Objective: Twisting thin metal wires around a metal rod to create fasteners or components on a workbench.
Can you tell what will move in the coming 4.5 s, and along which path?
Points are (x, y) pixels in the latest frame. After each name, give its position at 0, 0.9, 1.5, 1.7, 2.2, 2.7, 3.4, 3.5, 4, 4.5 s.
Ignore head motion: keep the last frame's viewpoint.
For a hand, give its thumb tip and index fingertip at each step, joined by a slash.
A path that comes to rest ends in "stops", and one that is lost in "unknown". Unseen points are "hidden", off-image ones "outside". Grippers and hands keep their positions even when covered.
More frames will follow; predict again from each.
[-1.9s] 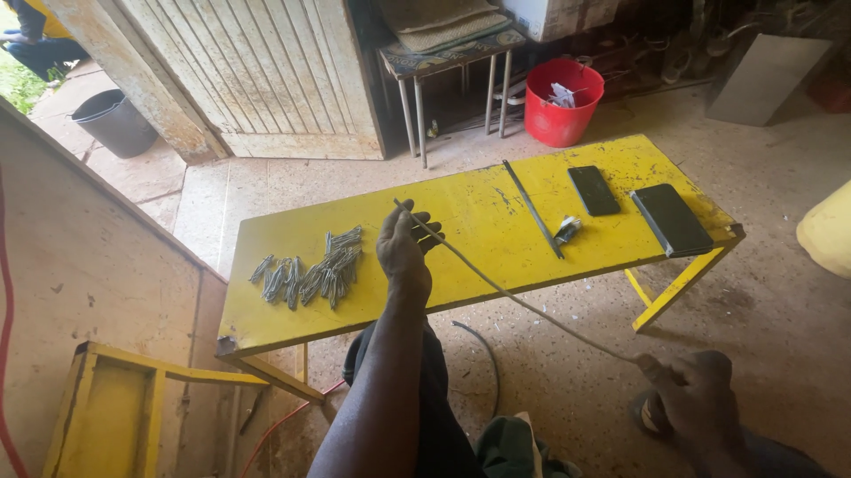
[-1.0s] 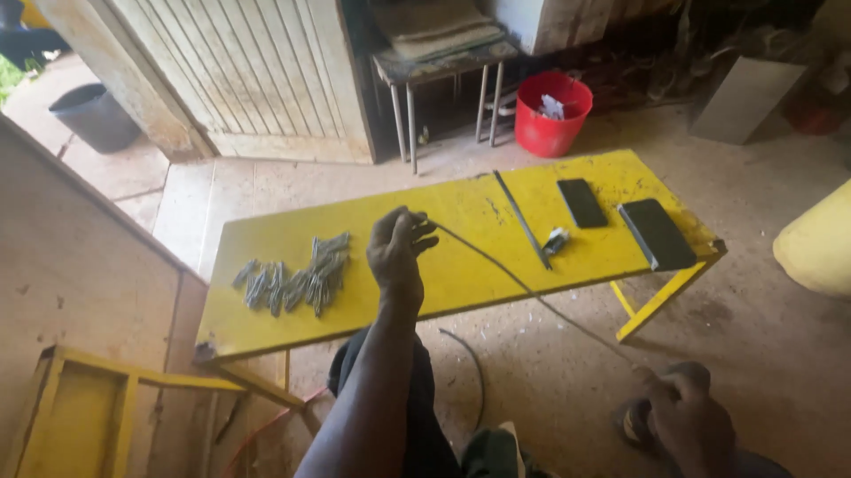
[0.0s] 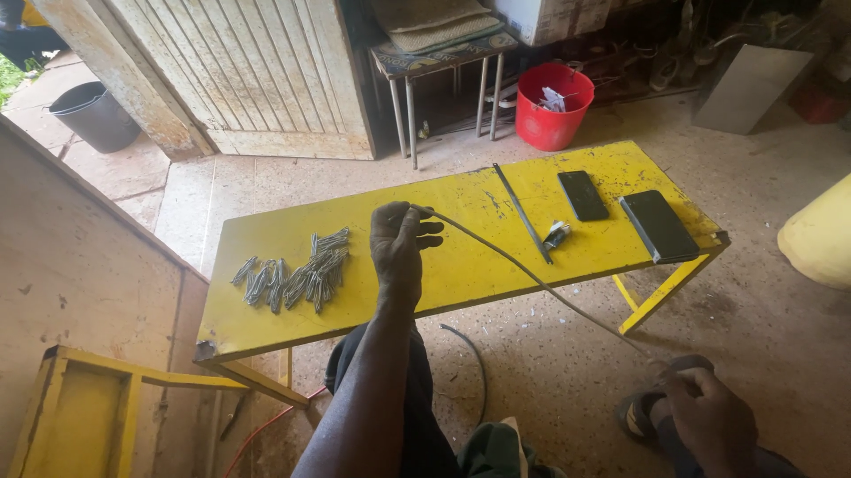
twisted multi-strand metal cable: (541, 284) (520, 319) (515, 315) (514, 307) (511, 296) (521, 289) (498, 282) (496, 285) (519, 293) (530, 285)
left hand: (410, 210)/(408, 204) (395, 222)/(410, 225) (395, 225)/(403, 223) (406, 216)/(407, 217) (398, 215)/(400, 207) (399, 218)/(414, 205) (422, 210)/(441, 209) (426, 209)/(441, 207) (431, 208)/(446, 203) (428, 207)/(439, 206)
right hand: (665, 373)/(670, 394) (666, 386)/(697, 423) (665, 385)/(678, 424) (659, 382)/(672, 423) (636, 387)/(643, 404) (628, 384)/(642, 403) (572, 388)/(571, 338) (579, 383)/(578, 333) (561, 343)/(549, 355) (593, 332)/(598, 331)

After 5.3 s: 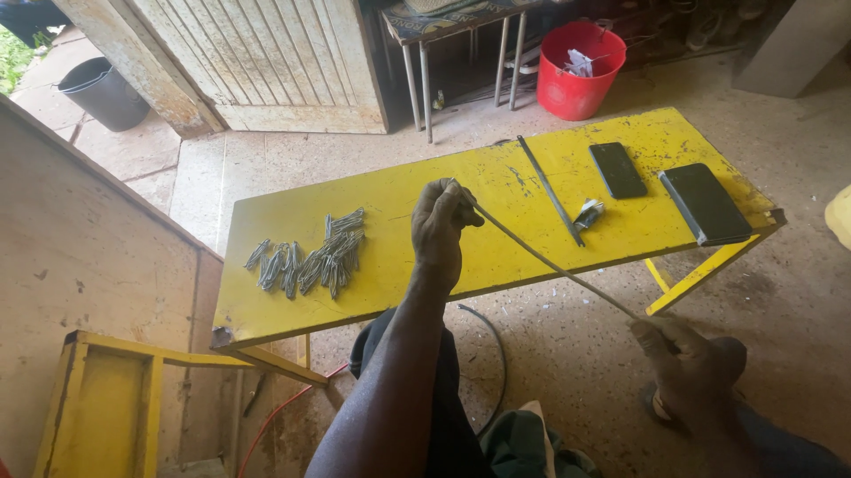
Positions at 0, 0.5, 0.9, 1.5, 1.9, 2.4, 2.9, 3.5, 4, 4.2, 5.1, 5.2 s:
twisted multi-strand metal cable: (565, 274) (575, 270) (580, 267) (546, 284) (564, 276) (538, 310) (567, 278) (543, 292) (509, 334) (559, 276) (499, 239) (487, 216)
thin single wire strand: hidden hidden hidden hidden hidden hidden (498, 244) (496, 260) (497, 279) (524, 265) (483, 239) (459, 225)
left hand: (452, 188)/(463, 195) (454, 183)/(467, 185) (462, 185)/(474, 194) (442, 185)/(460, 193) (448, 190)/(455, 184) (440, 189)/(467, 197) (438, 188)/(462, 204) (493, 213)/(505, 230) (506, 219)/(520, 239) (542, 236)/(564, 263) (445, 187)/(465, 204) (461, 189)/(483, 203)
right hand: (639, 322)/(644, 316) (645, 319)/(648, 314) (640, 324)/(642, 330) (622, 336)/(614, 358) (645, 329)/(633, 339) (601, 351)/(592, 380) (627, 331)/(625, 352) (596, 338)/(591, 370) (554, 354)/(568, 389) (591, 324)/(571, 344) (611, 332)/(594, 349) (601, 335)/(586, 352)

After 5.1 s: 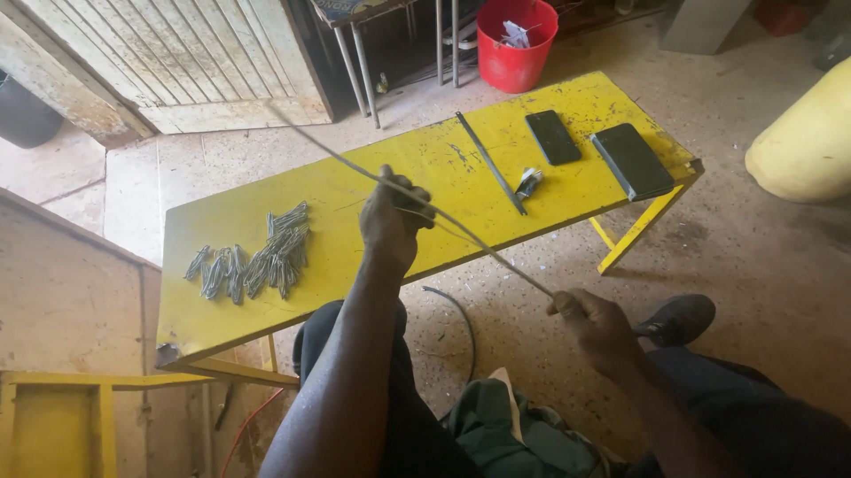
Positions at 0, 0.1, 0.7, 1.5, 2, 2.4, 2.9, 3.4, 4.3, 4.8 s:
twisted multi-strand metal cable: (445, 216) (432, 194) (490, 234) (469, 211) (485, 204) (509, 207) stops
thin single wire strand: (428, 218) (402, 206) (445, 216) (469, 255) (436, 227) (471, 241) (572, 247) (611, 248) (645, 285) (678, 334)
left hand: (384, 169)/(406, 185) (399, 170)/(423, 182) (423, 179)/(467, 190) (479, 225)/(496, 220) (445, 224)/(461, 235) (482, 240)/(490, 253) (558, 339)/(559, 338) (497, 234)/(501, 232) (492, 265)/(502, 267) (507, 269)/(502, 279)
right hand: (559, 294)/(546, 312) (551, 297)/(540, 316) (557, 305)/(549, 313) (547, 316)/(528, 329) (559, 293)/(545, 308) (554, 278)/(559, 287) (582, 269)/(563, 254) (644, 273)/(641, 263) (682, 279)/(700, 308) (601, 292)/(605, 284)

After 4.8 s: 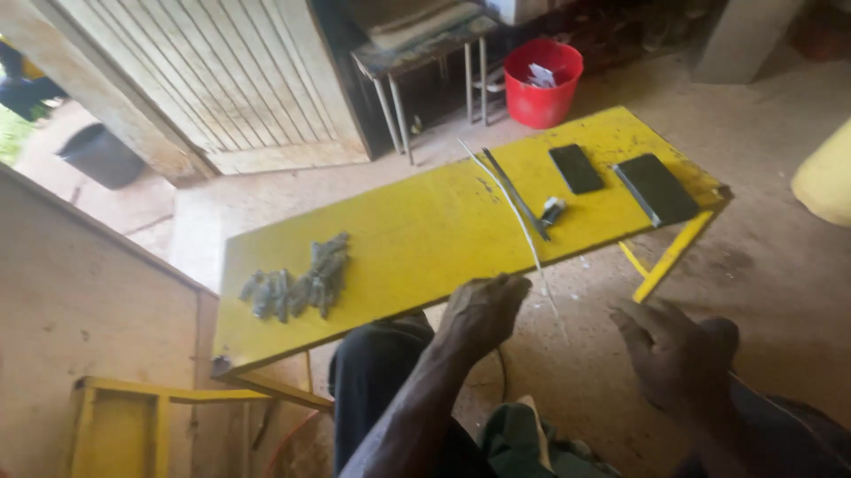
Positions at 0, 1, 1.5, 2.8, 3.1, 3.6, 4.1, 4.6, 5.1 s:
thin single wire strand: (691, 352) (638, 389) (655, 385) (669, 328) (648, 408) (607, 437) (669, 386) (670, 359) (620, 394)
left hand: (520, 287)/(516, 297) (500, 261)/(522, 257) (493, 258)/(511, 251) (551, 302)/(554, 310) (518, 273)/(529, 271) (479, 251)/(497, 242) (511, 290)/(522, 277) (527, 285)/(534, 298) (503, 260)/(537, 274)
right hand: (613, 310)/(617, 302) (556, 328)/(544, 302) (548, 318)/(535, 303) (595, 304)/(610, 307) (556, 323)/(547, 313) (540, 340)/(528, 331) (583, 309)/(577, 300) (589, 297)/(590, 311) (547, 327)/(552, 313)

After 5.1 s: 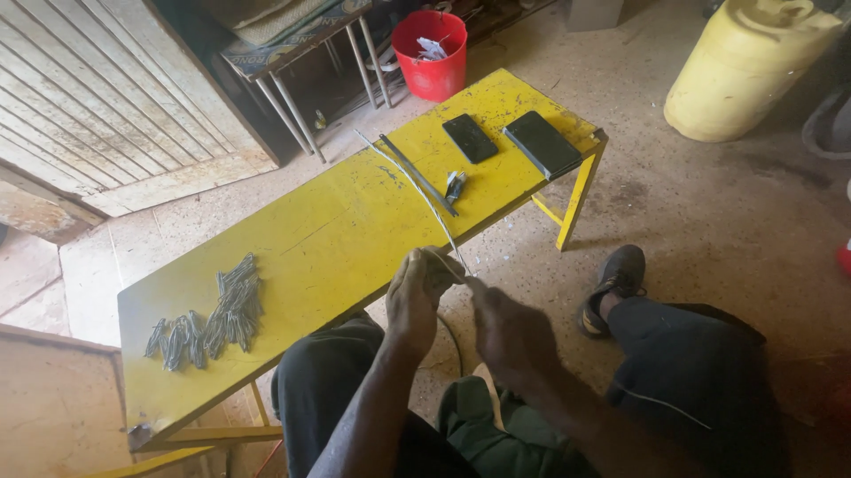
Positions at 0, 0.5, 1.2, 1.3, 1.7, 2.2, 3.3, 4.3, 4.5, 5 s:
thin single wire strand: (545, 348) (535, 318) (490, 302) (489, 303) (462, 300) (430, 308) (505, 290) (501, 304) stops
left hand: (412, 249)/(449, 255) (397, 246)/(462, 235) (408, 240)/(446, 251) (410, 240)/(444, 256) (391, 236)/(434, 253) (385, 237)/(422, 246) (447, 287)/(458, 276) (470, 338)/(462, 347) (475, 321)/(482, 309) (473, 314)/(486, 323)
right hand: (471, 303)/(474, 288) (480, 293)/(471, 287) (474, 308)/(471, 303) (476, 309)/(473, 300) (454, 310)/(455, 294) (438, 323)/(430, 304) (513, 287)/(518, 293) (509, 291)/(529, 300) (509, 287)/(526, 298) (506, 284)/(530, 297)

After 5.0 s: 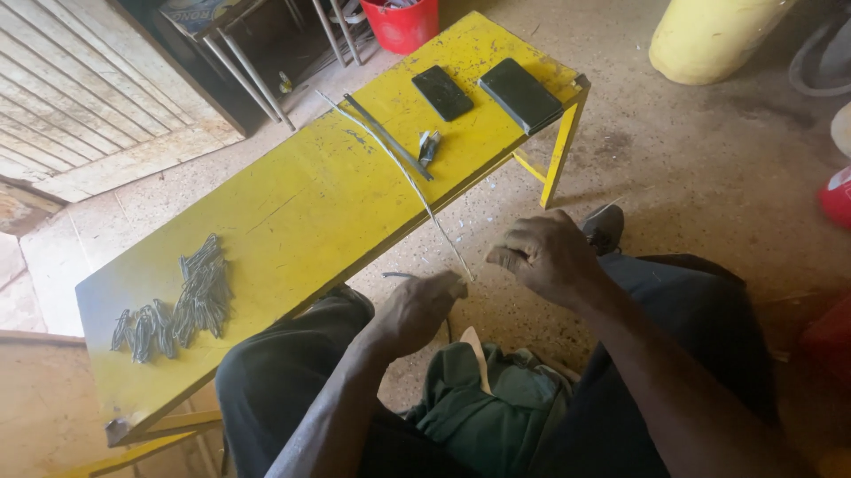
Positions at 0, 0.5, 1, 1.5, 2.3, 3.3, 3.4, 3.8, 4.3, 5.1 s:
thin single wire strand: (479, 271) (437, 239) (423, 261) (427, 249) (382, 259) (472, 276) (469, 271) (456, 233) (435, 243) (420, 248)
left hand: (454, 284)/(468, 292) (397, 229)/(422, 233) (399, 234)/(430, 230) (409, 246)/(450, 235) (358, 218)/(377, 216) (458, 289)/(477, 295) (456, 287)/(476, 292) (442, 247)/(466, 253) (436, 233)/(457, 240) (415, 227)/(432, 243)
right hand: (486, 250)/(512, 263) (457, 271)/(457, 284) (427, 311)/(433, 321) (458, 288)/(487, 328) (428, 318)/(431, 303) (493, 239)/(526, 253) (492, 237)/(529, 252) (496, 237)/(498, 247) (483, 260)/(478, 256) (450, 299)/(452, 311)

